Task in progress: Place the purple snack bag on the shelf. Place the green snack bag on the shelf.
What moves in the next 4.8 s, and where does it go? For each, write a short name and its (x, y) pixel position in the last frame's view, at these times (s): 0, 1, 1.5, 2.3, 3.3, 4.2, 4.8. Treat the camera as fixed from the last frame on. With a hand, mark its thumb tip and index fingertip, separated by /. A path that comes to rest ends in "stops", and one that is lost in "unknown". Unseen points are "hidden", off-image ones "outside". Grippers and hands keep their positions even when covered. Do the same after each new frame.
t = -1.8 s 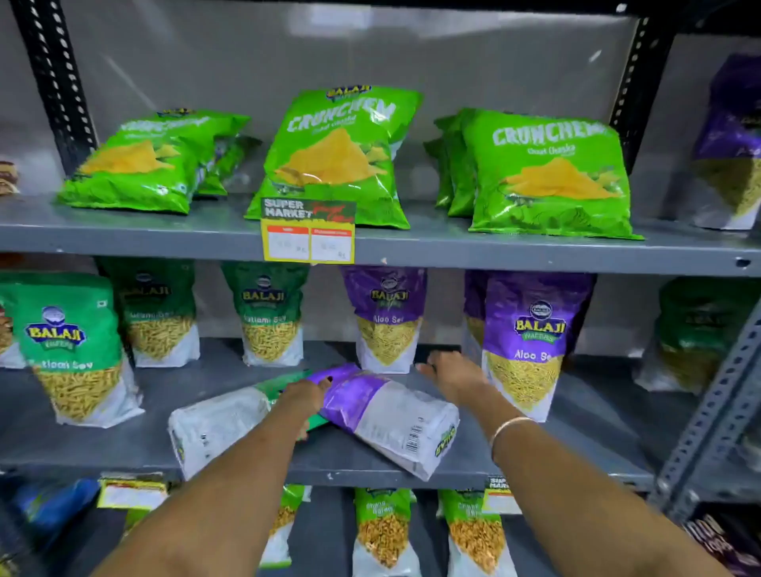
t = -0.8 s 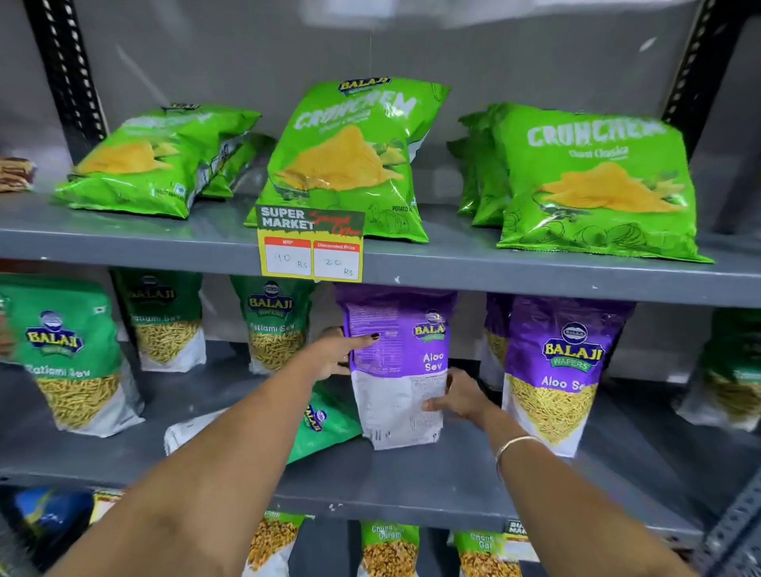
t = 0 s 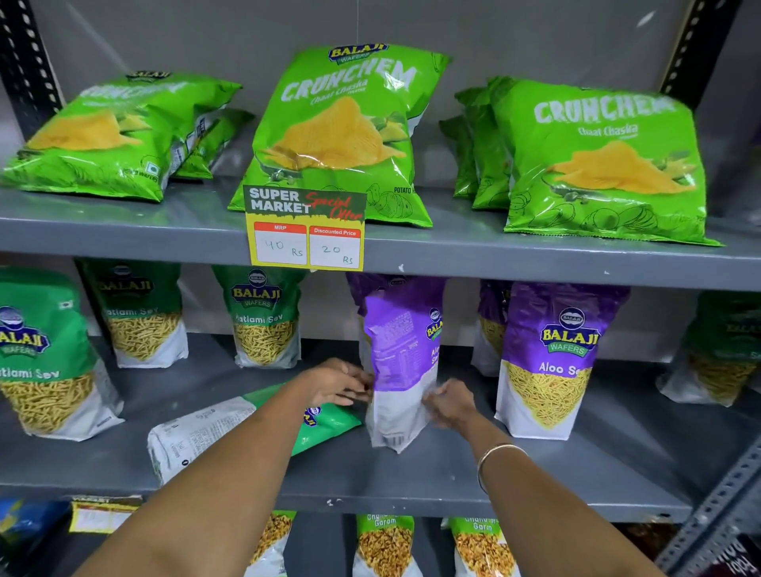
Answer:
purple Aloo Sev snack bag: (402, 360) (408, 360) (418, 356) stops
green Ratlami Sev snack bag: (244, 428) (244, 428) (244, 428) (177, 388) (206, 351) (248, 350) (246, 345)
left hand: (362, 393)/(372, 382) (397, 389)/(365, 364) (302, 383)/(282, 369) (191, 406)/(203, 394) (192, 409)/(203, 393) (232, 388)/(219, 370) (210, 408)/(194, 405)
right hand: (425, 399)/(432, 398) (432, 399)/(428, 373) (409, 430)/(415, 446) (284, 339)/(293, 332) (261, 389)/(268, 383) (273, 390)/(295, 366) (278, 416)/(285, 410)

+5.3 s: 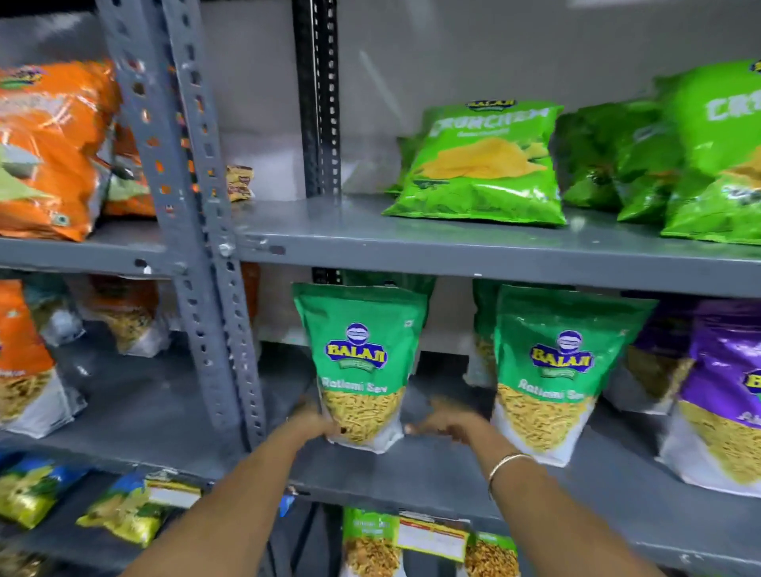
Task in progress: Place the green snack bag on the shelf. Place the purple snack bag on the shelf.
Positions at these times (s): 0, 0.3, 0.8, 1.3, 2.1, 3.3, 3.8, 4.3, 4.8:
purple Aloo Sev snack bag: (735, 399) (735, 399) (735, 399) (735, 399) (735, 399) (735, 399) (735, 399) (735, 399) outside
green Ratlami Sev snack bag: (556, 372) (556, 372) (556, 372) (556, 372) (556, 372) (561, 415) (561, 414) (531, 414) (531, 414)
green Ratlami Sev snack bag: (359, 365) (360, 367) (365, 390) (367, 392) (345, 394) stops
left hand: (336, 433)/(322, 408) (339, 437)/(327, 400) (346, 467)/(330, 421) (346, 473)/(330, 424) (496, 442)/(468, 417) (524, 494)/(506, 472) (528, 521)/(504, 502) (706, 488)/(643, 446) outside/(712, 470)
right hand: (401, 433)/(419, 414) (367, 432)/(385, 403) (378, 457)/(394, 426) (377, 462)/(392, 436) (548, 443)/(597, 424) (571, 493)/(586, 451) (586, 502)/(599, 460) (749, 477)/outside outside

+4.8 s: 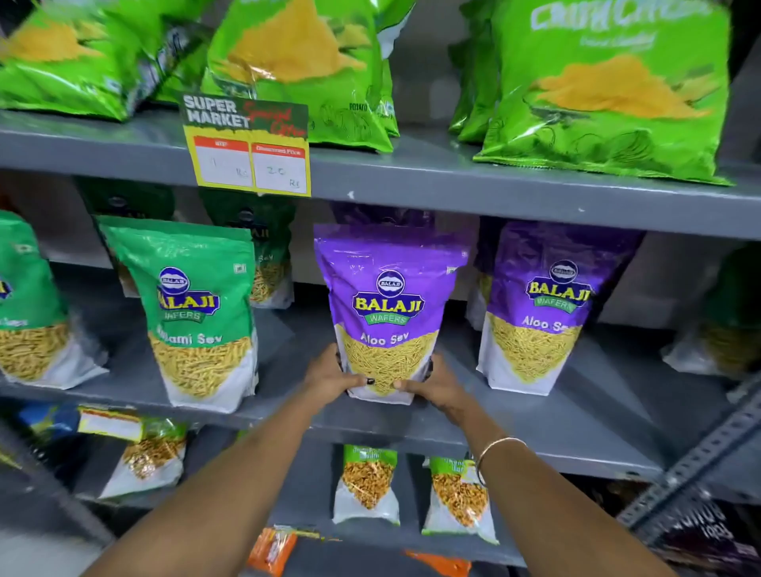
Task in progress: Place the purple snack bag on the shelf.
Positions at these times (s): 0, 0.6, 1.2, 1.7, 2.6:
purple Aloo Sev snack bag: (386, 315) (385, 337) (380, 334) stops
purple Aloo Sev snack bag: (545, 307) (545, 307) (545, 307) (541, 310) (578, 358)
left hand: (370, 387)/(352, 362) (369, 408)/(341, 379) (415, 447)/(397, 459) (515, 371)/(493, 342) (539, 420)/(512, 404)
right hand: (397, 389)/(412, 359) (390, 414)/(413, 380) (485, 399)/(517, 380) (539, 366)/(550, 353) (578, 427)/(595, 404)

